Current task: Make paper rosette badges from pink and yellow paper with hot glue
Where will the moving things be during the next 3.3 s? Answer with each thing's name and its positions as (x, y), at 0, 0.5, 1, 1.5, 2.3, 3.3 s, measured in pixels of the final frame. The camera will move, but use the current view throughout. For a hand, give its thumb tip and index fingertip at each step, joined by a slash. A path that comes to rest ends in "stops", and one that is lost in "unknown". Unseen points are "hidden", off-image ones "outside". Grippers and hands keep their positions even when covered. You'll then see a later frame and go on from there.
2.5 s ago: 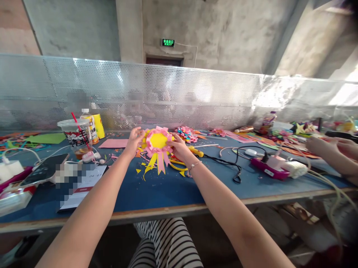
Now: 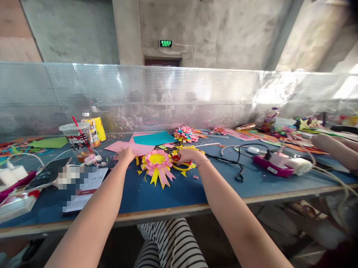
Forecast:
pink paper sheet: hidden (131, 148) (139, 147) (143, 138) (164, 155) (155, 150)
yellow-handled scissors: hidden (175, 152) (175, 138) (174, 139) (178, 138) (169, 142)

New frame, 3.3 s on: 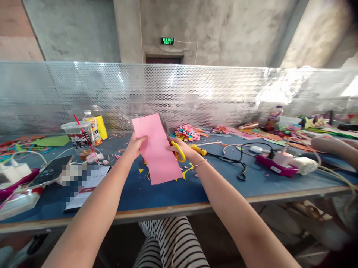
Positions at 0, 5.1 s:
pink paper sheet: (157, 149) (127, 124)
left hand: (149, 136)/(145, 128) (127, 130)/(124, 126)

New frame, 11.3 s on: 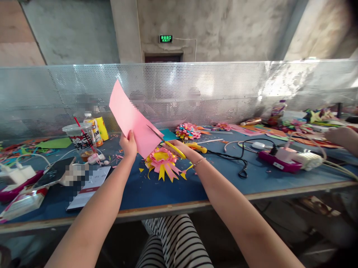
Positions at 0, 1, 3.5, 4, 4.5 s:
pink paper sheet: (133, 123) (136, 122) (147, 127) (152, 129) (154, 131)
left hand: (131, 131)/(130, 130) (136, 131)/(135, 130) (147, 134)/(146, 133) (151, 135)/(149, 136) (151, 135)/(151, 138)

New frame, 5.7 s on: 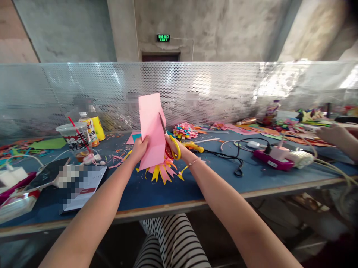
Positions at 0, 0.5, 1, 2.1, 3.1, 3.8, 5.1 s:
pink paper sheet: (152, 131) (154, 134) (153, 132) (157, 137) (160, 139) (160, 141) (138, 135)
yellow-handled scissors: (167, 135) (169, 134) (169, 134) (173, 132) (177, 131) stops
left hand: (149, 135)/(151, 138) (154, 137)/(154, 142) (154, 137)/(154, 139) (158, 142)/(157, 144) (162, 145)/(159, 147) (160, 147)/(155, 149) (140, 141)/(138, 142)
right hand: (164, 135)/(167, 149) (167, 132)/(167, 146) (164, 133)/(169, 147) (170, 130)/(168, 144) (174, 126)/(169, 142) (177, 124)/(170, 139) (171, 131)/(175, 140)

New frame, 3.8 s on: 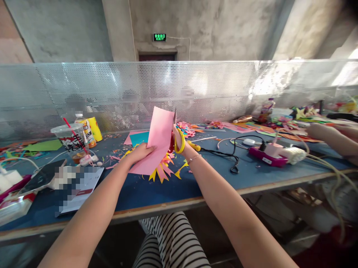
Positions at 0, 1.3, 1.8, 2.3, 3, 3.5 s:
pink paper sheet: (157, 141) (135, 135) (122, 144) (120, 144) (115, 150) (115, 150)
yellow-handled scissors: (176, 130) (175, 130) (164, 147) (166, 146) (169, 132) (173, 130)
thin pink paper strip: hidden (169, 137) (171, 135) (170, 135) (156, 140) (158, 136)
left hand: (157, 146)/(152, 149) (137, 141)/(136, 142) (136, 143)/(132, 142) (136, 145)/(129, 142) (155, 145)/(152, 142) (148, 138)/(143, 144)
right hand: (174, 123)/(167, 138) (168, 131)/(172, 139) (166, 150)/(170, 152) (171, 151)/(172, 147) (163, 141)/(165, 137) (169, 137)/(173, 136)

